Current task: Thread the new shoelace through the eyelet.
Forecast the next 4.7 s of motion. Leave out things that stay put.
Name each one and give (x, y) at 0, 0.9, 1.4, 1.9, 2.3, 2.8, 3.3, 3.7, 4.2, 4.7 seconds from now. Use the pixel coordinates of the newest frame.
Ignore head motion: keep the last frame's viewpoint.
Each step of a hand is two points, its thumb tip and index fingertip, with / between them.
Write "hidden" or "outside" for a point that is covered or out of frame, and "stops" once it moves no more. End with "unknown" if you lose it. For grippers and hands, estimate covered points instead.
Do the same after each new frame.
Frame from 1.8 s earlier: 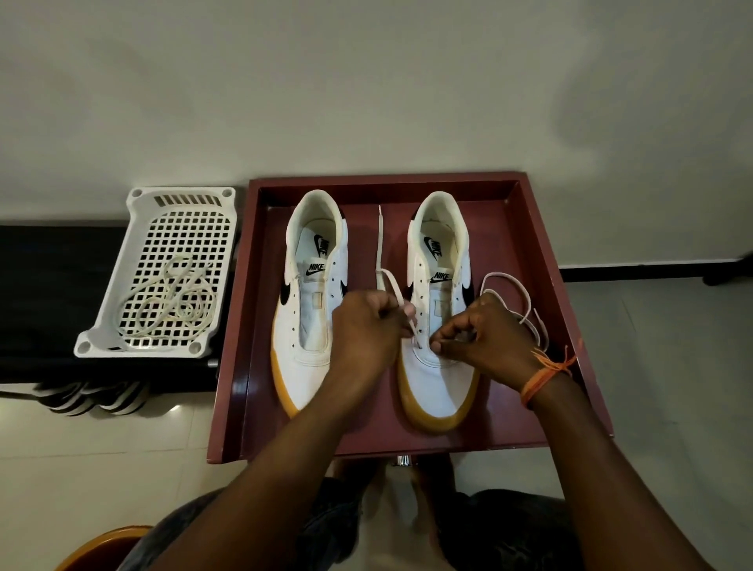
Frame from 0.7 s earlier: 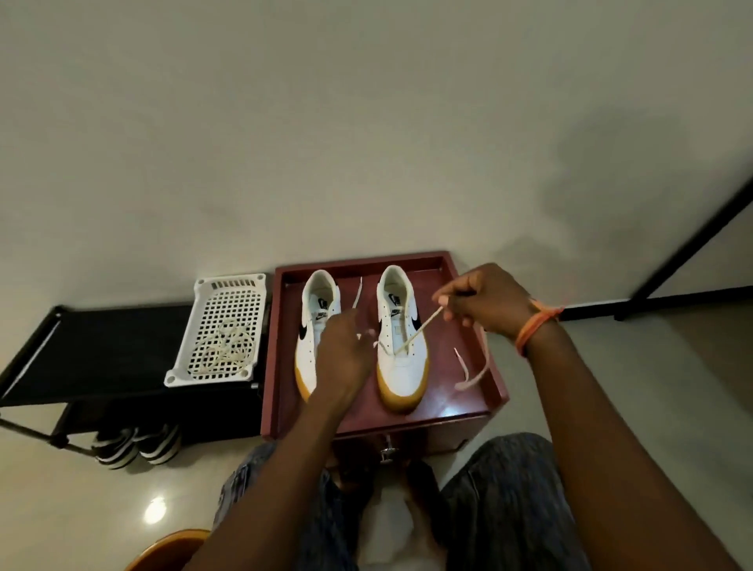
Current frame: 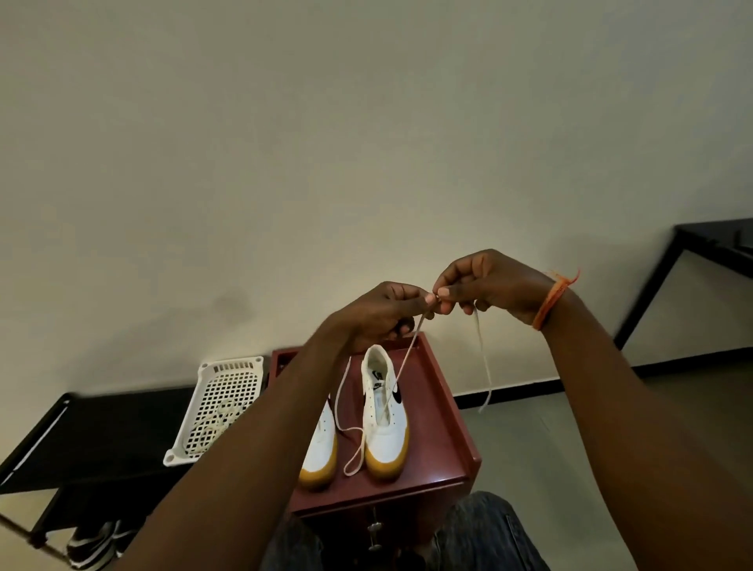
white shoelace: (409, 348) (358, 347) (362, 419) (380, 415) (341, 414) (386, 421) (358, 456) (358, 458) (361, 452) (362, 447)
left hand: (434, 297)/(437, 313) (340, 341)/(327, 357) (391, 384)/(393, 385) (377, 388)/(380, 389) (388, 402)/(391, 407) (373, 417)/(375, 418) (387, 417)/(390, 418) stops
right hand: (440, 293)/(438, 296) (472, 319)/(470, 321) (393, 394)/(392, 393) (392, 414)/(388, 409) (366, 453)/(365, 452) (402, 423)/(400, 422) (401, 429)/(403, 425) (401, 432)/(401, 426) (401, 433)/(401, 426) (391, 423)/(398, 426)

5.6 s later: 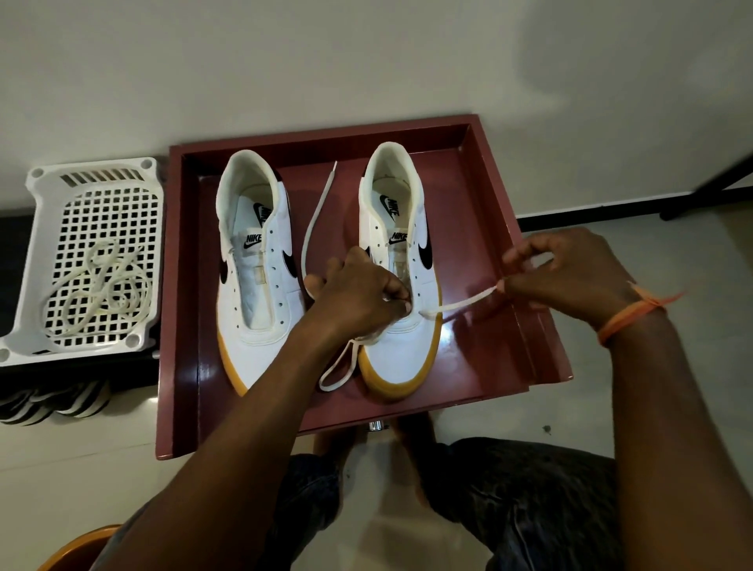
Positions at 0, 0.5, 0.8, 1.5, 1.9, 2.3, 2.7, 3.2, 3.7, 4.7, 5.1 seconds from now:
white shoelace: (429, 312) (356, 350) (433, 309) (377, 313) (387, 318) (379, 317) (381, 315) (381, 316) (388, 312) (409, 309) (417, 312)
left hand: (415, 300)/(415, 296) (417, 299)/(414, 296) (427, 306)/(428, 302) (396, 253)/(393, 212) (399, 272)/(400, 216) (392, 256)/(396, 216) (399, 273)/(407, 244) stops
right hand: (498, 282)/(504, 264) (418, 314)/(433, 316) (519, 277)/(529, 284) (418, 318)/(436, 315) (496, 274)/(510, 275) (422, 311)/(440, 314) (474, 285)/(489, 294) (407, 311)/(436, 299) (424, 302)/(437, 307) (427, 303)/(443, 308) (473, 276)/(493, 280)

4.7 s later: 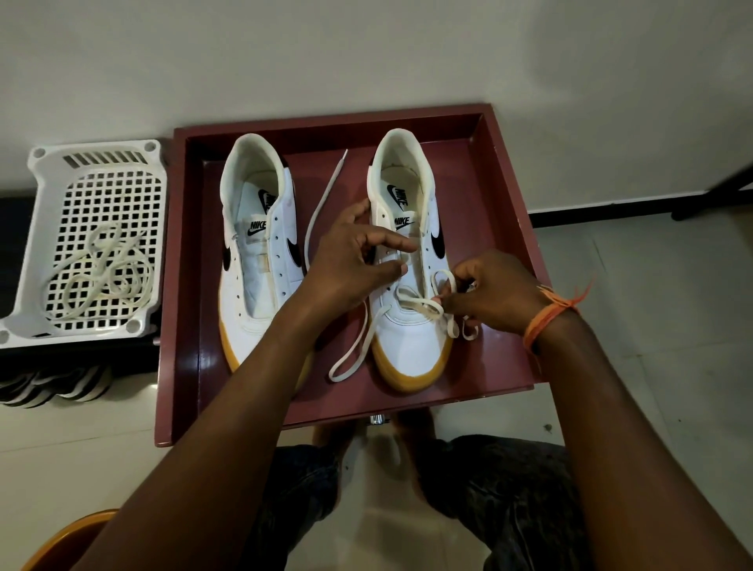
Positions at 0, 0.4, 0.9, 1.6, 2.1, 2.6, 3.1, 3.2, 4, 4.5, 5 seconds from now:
white shoelace: (414, 303) (423, 306) (416, 300) (414, 303) (417, 300) (414, 300) (394, 312) (395, 312) (429, 308) (451, 292) (445, 317)
left hand: (405, 266)/(414, 239) (405, 266)/(416, 237) (403, 263)/(386, 261) (390, 317)/(384, 301) (392, 320)/(381, 305) (390, 315)/(384, 308) (391, 318)/(384, 315) (392, 320)/(386, 313) (423, 297)/(422, 294) (423, 303)/(419, 298) (416, 317)/(420, 318)
right hand: (434, 297)/(450, 302) (481, 271)/(502, 276) (427, 296)/(443, 292) (459, 296)/(466, 300) (439, 282)/(449, 285) (435, 298)/(450, 305) (468, 295)/(482, 305) (463, 293)/(464, 297) (442, 308)/(447, 313) (443, 305)/(451, 317) (450, 304)/(452, 310)

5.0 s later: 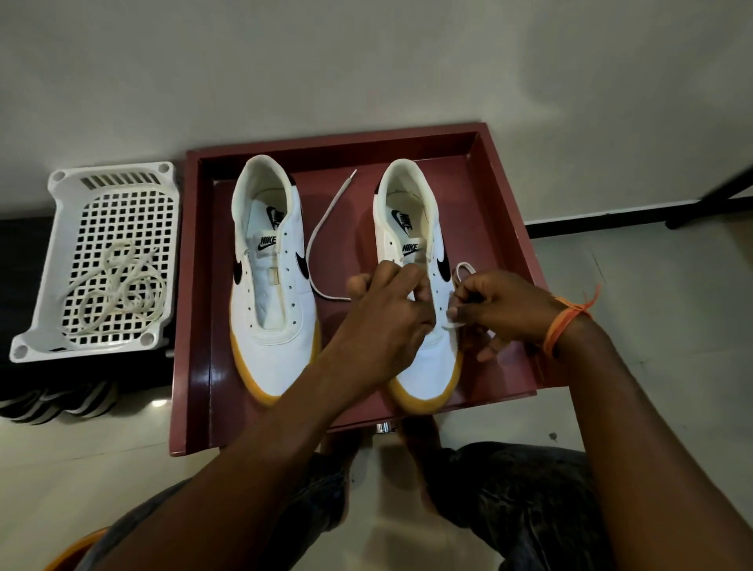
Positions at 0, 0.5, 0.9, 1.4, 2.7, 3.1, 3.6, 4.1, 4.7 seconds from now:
white shoelace: (448, 325) (449, 331) (451, 330) (460, 283) (459, 281) (466, 281) (465, 287) (468, 288) (442, 327)
left hand: (421, 325)/(424, 326) (428, 312)/(428, 305) (428, 306)/(425, 306) (432, 319)/(429, 325) (406, 307)/(422, 310) (414, 305)/(414, 299) (418, 312)/(415, 310) (409, 322)/(406, 326) (415, 317)/(422, 317)
right hand: (453, 312)/(454, 318) (440, 316)/(448, 337) (446, 322)/(452, 343) (444, 325)/(453, 340) (426, 325)/(439, 339) (425, 333)/(435, 337) (424, 328)/(435, 332) (449, 315)/(449, 336) (453, 314)/(447, 336)

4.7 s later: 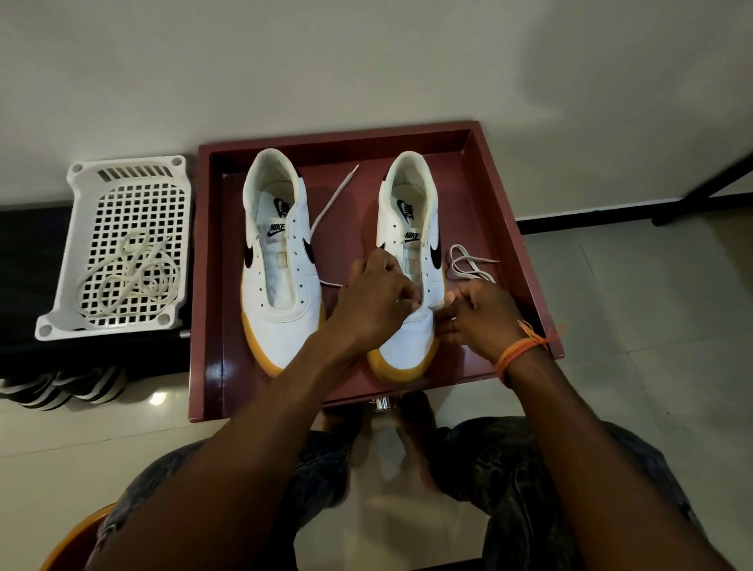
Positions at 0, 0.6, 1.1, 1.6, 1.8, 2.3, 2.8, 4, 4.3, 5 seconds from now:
white shoelace: (438, 307) (464, 298) (694, 200) hidden hidden (570, 209) (386, 304) (514, 309) (439, 300) (378, 311)
left hand: (413, 298)/(419, 298) (409, 294)/(415, 262) unknown
right hand: (447, 296)/(442, 315) (497, 238)/(495, 249) unknown

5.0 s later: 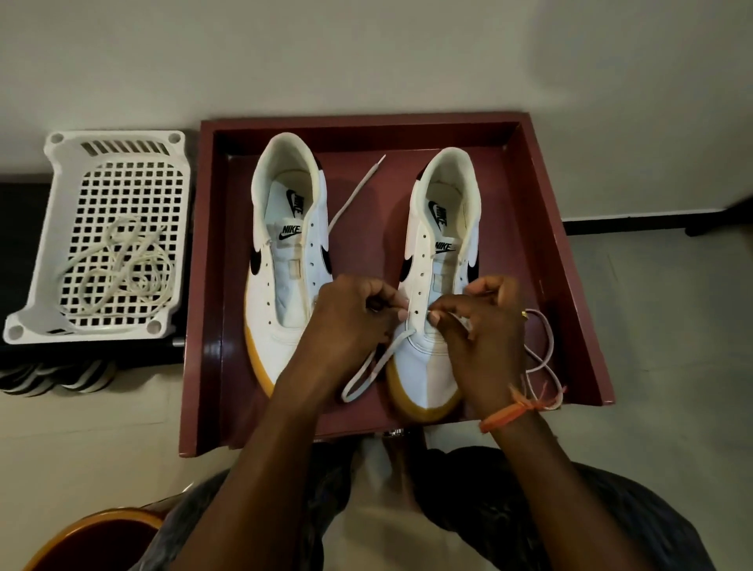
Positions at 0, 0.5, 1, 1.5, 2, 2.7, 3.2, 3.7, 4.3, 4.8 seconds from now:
white shoelace: (404, 336) (395, 343) (391, 293) (402, 304) (404, 300) (401, 292) (397, 288) (391, 285) (394, 284) (400, 290)
left hand: (401, 310)/(406, 307) (418, 320)/(414, 311) (344, 256)/(357, 262) (393, 262)/(372, 290) (408, 269)/(410, 278) (408, 272)/(396, 288) (414, 295)/(396, 306) (416, 295)/(393, 309) (412, 284)/(391, 298) (417, 295)/(393, 305)
right hand: (434, 312)/(433, 313) (425, 315)/(425, 307) (419, 319)/(422, 314) (418, 323)/(425, 318) (416, 321)/(425, 318) (417, 320)/(423, 314) (414, 320)/(421, 316) (419, 314)/(422, 316) (460, 264)/(436, 285) (463, 266)/(435, 270)

